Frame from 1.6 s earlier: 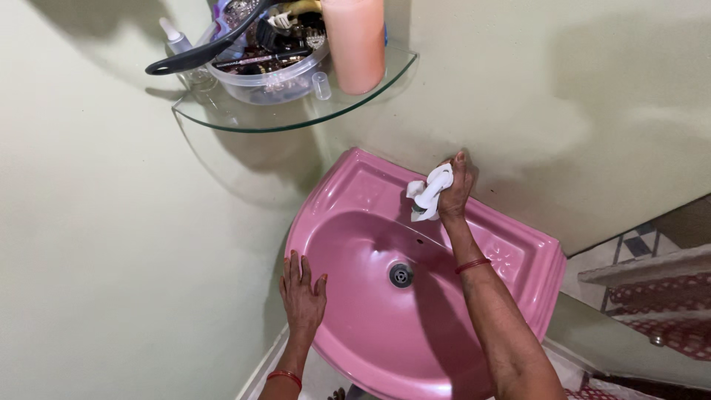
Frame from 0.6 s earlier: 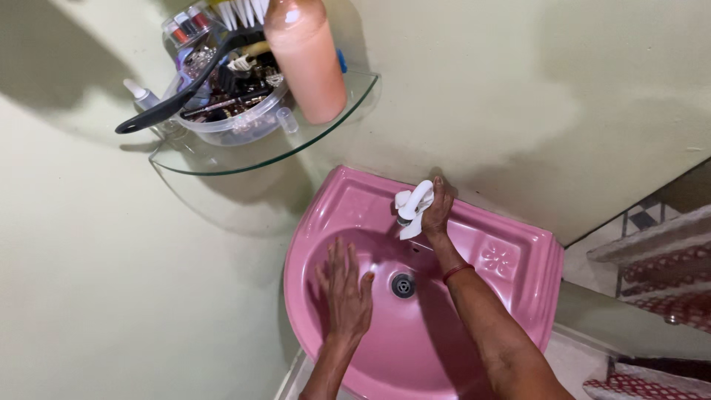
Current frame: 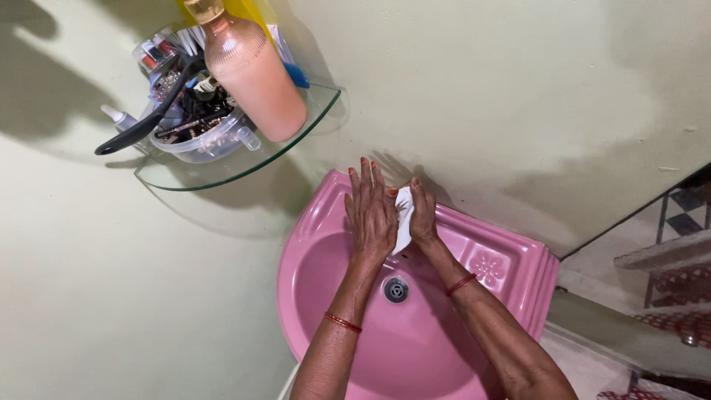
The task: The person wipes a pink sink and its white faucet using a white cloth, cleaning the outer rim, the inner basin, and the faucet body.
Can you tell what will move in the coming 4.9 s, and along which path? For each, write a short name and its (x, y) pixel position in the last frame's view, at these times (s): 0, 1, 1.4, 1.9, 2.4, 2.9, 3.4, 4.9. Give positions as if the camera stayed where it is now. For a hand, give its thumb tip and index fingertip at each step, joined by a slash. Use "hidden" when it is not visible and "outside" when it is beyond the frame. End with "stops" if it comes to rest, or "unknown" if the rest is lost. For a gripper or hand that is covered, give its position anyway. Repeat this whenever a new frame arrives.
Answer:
white cloth: (403, 219) (399, 206) (398, 218) (389, 214) (394, 216) (388, 212) (393, 224) (385, 201)
left hand: (393, 188)/(374, 163) (389, 190)/(368, 162) (384, 188)/(365, 162) (381, 188)/(364, 162) (381, 190)/(363, 164) (382, 190)/(364, 164) (383, 191)/(364, 165) (377, 190)/(360, 164)
right hand: (414, 180)/(403, 196) (404, 173)/(396, 192) (404, 193)/(406, 181) (392, 170)/(386, 190) (409, 186)/(399, 200) (393, 176)/(390, 190) (407, 195)/(403, 196) (394, 174)/(385, 191)

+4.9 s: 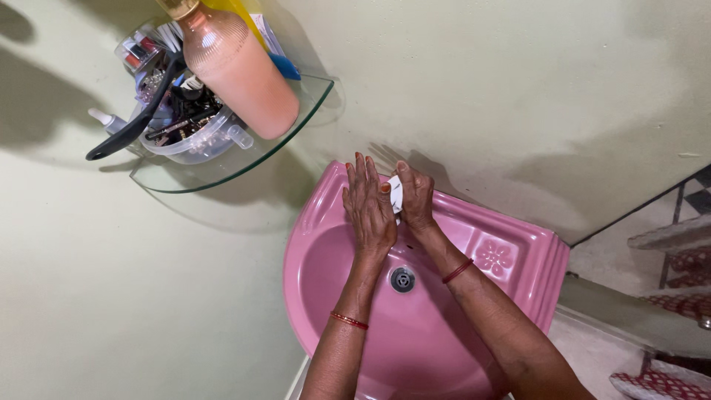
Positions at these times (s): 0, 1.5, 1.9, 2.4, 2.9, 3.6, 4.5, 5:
white cloth: (396, 194) (401, 215) (395, 202) (399, 214) (395, 202) (390, 210) (389, 206) (403, 212)
right hand: (403, 166)/(395, 184) (411, 178)/(404, 197) (399, 171)/(396, 182) (409, 178)/(402, 196) (408, 172)/(399, 189) (390, 172)/(394, 188) (393, 168)/(393, 189) (410, 206)/(411, 198)

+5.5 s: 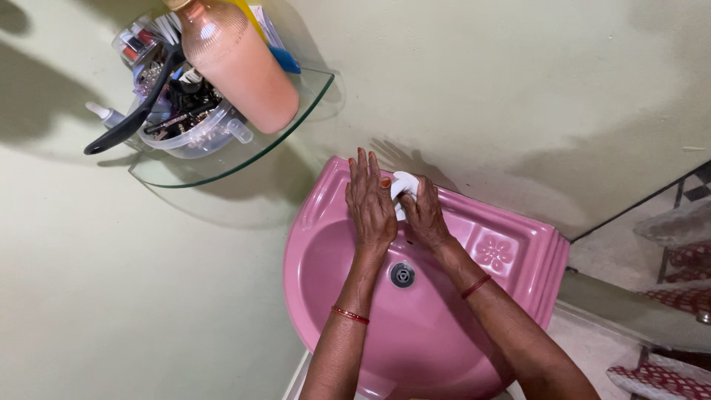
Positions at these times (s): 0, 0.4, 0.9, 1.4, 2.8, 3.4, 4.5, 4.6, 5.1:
white cloth: (403, 193) (406, 205) (407, 208) (397, 199) (405, 205) (406, 209) (407, 208) (403, 202) (408, 206)
right hand: (403, 195)/(406, 176) (409, 203)/(414, 189) (408, 207)/(415, 196) (407, 172)/(402, 182) (414, 171)/(407, 189) (418, 180)/(415, 186) (415, 176)/(409, 189) (408, 170)/(403, 184) (421, 175)/(411, 193)

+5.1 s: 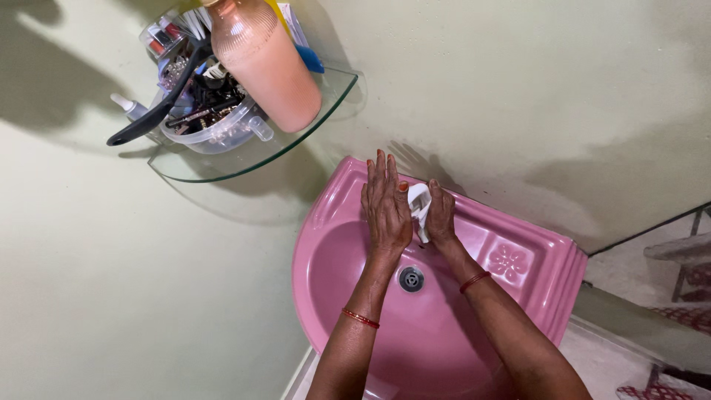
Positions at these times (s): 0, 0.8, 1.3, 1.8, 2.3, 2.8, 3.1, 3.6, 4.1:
white cloth: (420, 212) (418, 220) (423, 220) (427, 220) (427, 196) (420, 204) (401, 198) (415, 207) (414, 213)
left hand: (403, 185)/(390, 156) (349, 253)/(369, 210) outside/(353, 385) outside/(359, 378) (364, 262)/(369, 217) (381, 182)/(368, 157) (382, 182)/(370, 158) (393, 181)/(376, 163) (395, 173)/(376, 159)
right hand: (435, 183)/(423, 200) (431, 168)/(418, 194) (431, 178)/(437, 166) (430, 185)/(439, 169) (422, 187)/(436, 170) (429, 176)/(428, 175) (403, 164)/(402, 184) (430, 186)/(426, 186) (425, 174)/(413, 180)

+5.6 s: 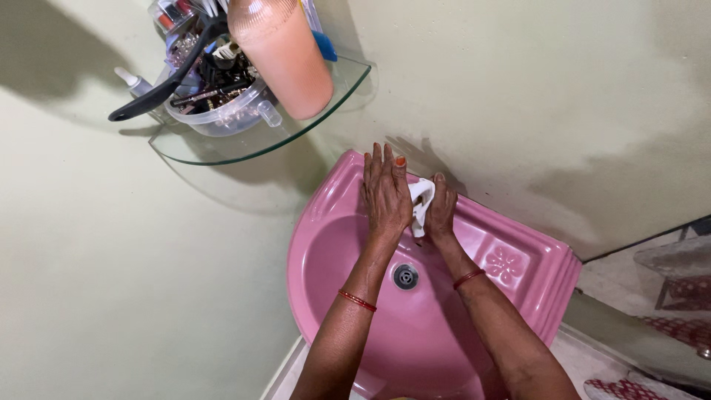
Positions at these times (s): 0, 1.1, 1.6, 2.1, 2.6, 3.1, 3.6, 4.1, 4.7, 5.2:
white cloth: (421, 207) (421, 212) (422, 219) (427, 259) (414, 276) (390, 213) (407, 215) (366, 195) (356, 202) (347, 169)
left hand: (403, 159)/(385, 146) (401, 161)/(387, 147) (400, 160)/(385, 148) (380, 178)/(365, 151) (411, 270)/(423, 269) (416, 238)/(407, 217) (433, 241)/(428, 224) (385, 218)/(383, 199) (369, 220)/(365, 207) (355, 180)/(346, 169)
right hand: (439, 179)/(428, 186) (424, 200)/(427, 184) (422, 214)/(431, 200) (435, 267)/(426, 242) (432, 257)/(425, 245) (455, 250)/(461, 222) stops

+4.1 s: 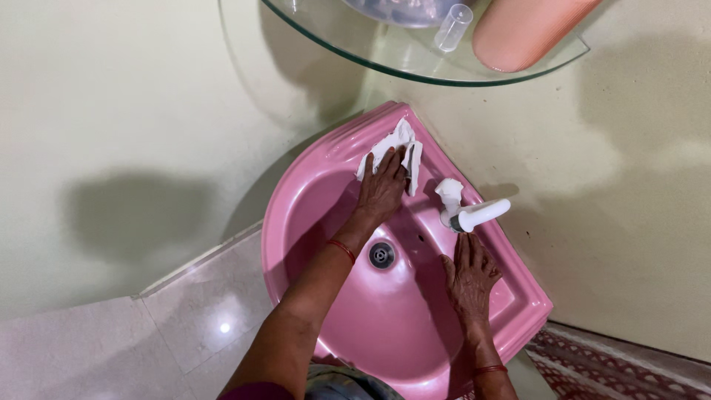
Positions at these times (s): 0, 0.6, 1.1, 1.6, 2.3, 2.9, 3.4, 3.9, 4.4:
white cloth: (393, 154) (379, 155) (395, 118) (429, 165) (346, 162) (391, 130) (373, 137) (377, 107) hidden
left hand: (397, 188)/(406, 169) (380, 181)/(383, 165) (395, 134)/(393, 117) (421, 185)/(442, 162) (351, 178)/(340, 151) (393, 124)/(378, 105) (374, 134)/(361, 118) (363, 132)/(355, 105) (357, 130)/(354, 107)
right hand: (446, 258)/(466, 236) (445, 257)/(465, 234) (447, 256)/(467, 234) (446, 256)/(466, 233) (446, 259)/(465, 235) (449, 257)/(469, 233) (373, 213)/(382, 186) (341, 120)/(352, 97) (335, 114)/(340, 100)

